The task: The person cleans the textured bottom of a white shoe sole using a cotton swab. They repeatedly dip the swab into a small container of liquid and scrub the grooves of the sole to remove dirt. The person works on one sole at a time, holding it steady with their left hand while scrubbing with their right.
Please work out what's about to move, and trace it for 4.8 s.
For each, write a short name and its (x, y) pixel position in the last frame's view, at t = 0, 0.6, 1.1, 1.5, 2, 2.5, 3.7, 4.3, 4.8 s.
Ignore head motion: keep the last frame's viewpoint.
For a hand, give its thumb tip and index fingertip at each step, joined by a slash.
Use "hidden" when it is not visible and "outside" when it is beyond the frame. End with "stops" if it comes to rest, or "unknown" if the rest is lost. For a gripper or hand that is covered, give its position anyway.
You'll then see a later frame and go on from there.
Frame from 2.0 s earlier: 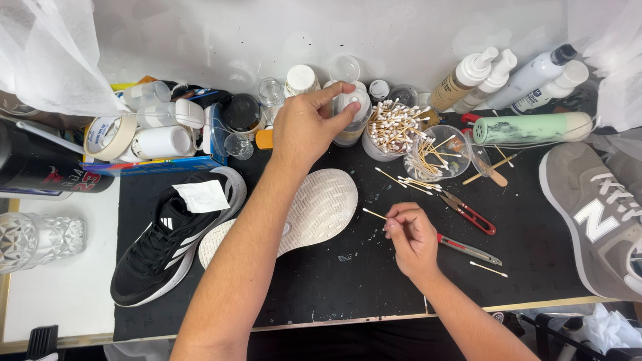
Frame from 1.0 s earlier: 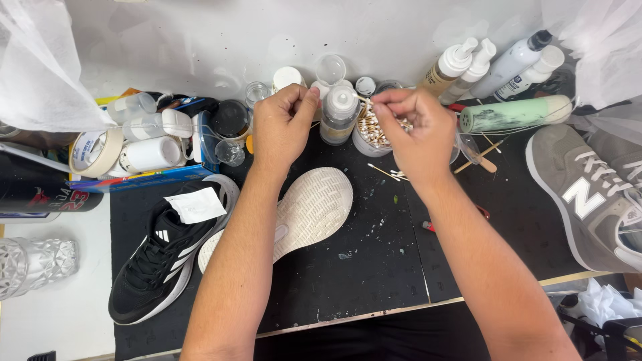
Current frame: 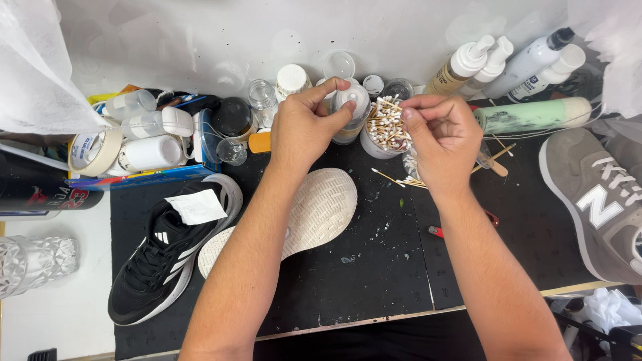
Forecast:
cotton swab: (399, 106) (372, 105) (374, 118) (360, 228) (359, 229) (363, 239) (362, 238) (364, 229) (364, 228)
left hand: (353, 108)/(345, 88) (328, 110)/(321, 131) (347, 204)/(333, 174) (349, 201)/(334, 175) (351, 203)/(340, 173) (351, 201)/(343, 171) stops
right hand: (408, 112)/(422, 118) (384, 110)/(399, 113) (389, 125)/(376, 114) (365, 228)/(358, 223) (352, 227)/(351, 223) (354, 233)/(355, 229) (356, 233)/(355, 229) (356, 225)/(356, 222) (359, 225)/(359, 226)

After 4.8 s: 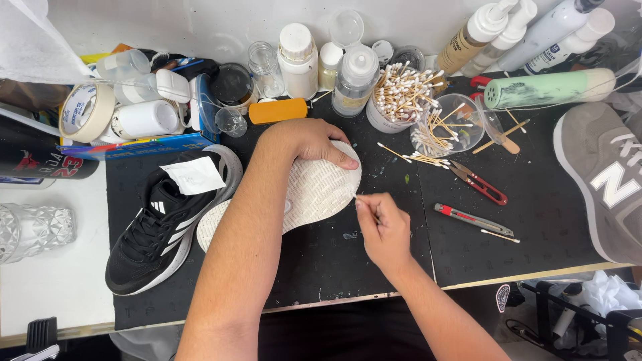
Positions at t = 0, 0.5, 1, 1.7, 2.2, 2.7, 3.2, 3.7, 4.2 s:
cotton swab: (365, 205) (364, 206) (362, 211) (359, 209) (363, 200) (384, 72) (376, 168) (363, 209) (363, 210)
left hand: (353, 173)/(347, 148) (353, 174)/(347, 148) (352, 175)/(346, 149) (353, 175)/(347, 148) (353, 174)/(348, 147) (353, 175)/(347, 147) (353, 173)/(347, 147) (346, 184)/(353, 149) (342, 189)/(360, 153)
right hand: (359, 202)/(360, 203) (359, 206)/(359, 207) (358, 207)/(359, 208) (357, 209)/(356, 212) (359, 197)/(360, 199) (373, 66)/(385, 69) (376, 168)/(376, 164) (357, 209)/(357, 203) (357, 210)/(358, 206)

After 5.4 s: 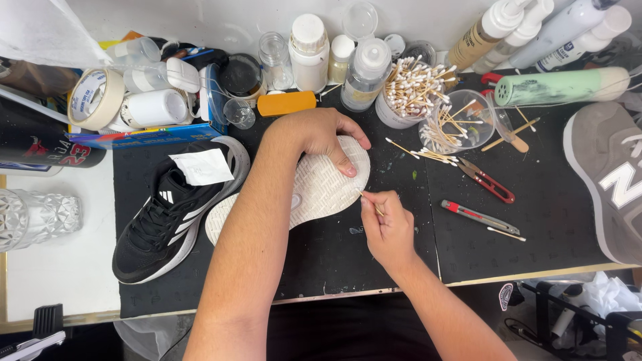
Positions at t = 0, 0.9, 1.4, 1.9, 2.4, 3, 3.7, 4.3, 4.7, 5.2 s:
cotton swab: (372, 205) (370, 202) (368, 212) (409, 63) (384, 173) (368, 201) (366, 205) (366, 205) (364, 206) (364, 199)
right hand: (365, 205)/(365, 201) (364, 203)/(365, 202) (363, 210)/(364, 208) (397, 58)/(402, 58) (380, 170)/(381, 166) (362, 201)/(361, 195) stops

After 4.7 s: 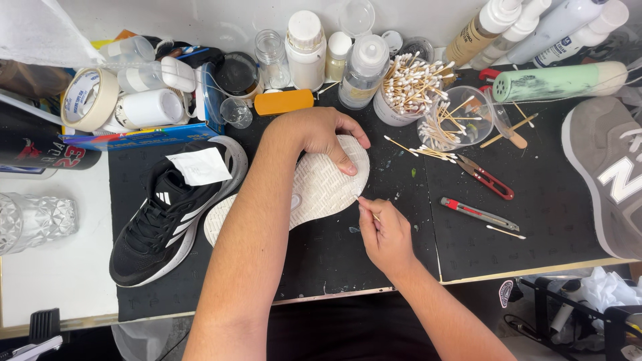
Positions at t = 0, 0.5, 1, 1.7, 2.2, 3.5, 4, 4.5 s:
cotton swab: (365, 206) (364, 199) (358, 212) (360, 210) (364, 202) (353, 210) (359, 206) (443, 70)
right hand: (362, 206)/(362, 200) (363, 204)/(362, 196) (355, 215)/(356, 209) (357, 213)/(357, 211) (363, 203)/(363, 209) (350, 212)/(351, 219) (355, 206)/(356, 213) (442, 76)/(451, 70)

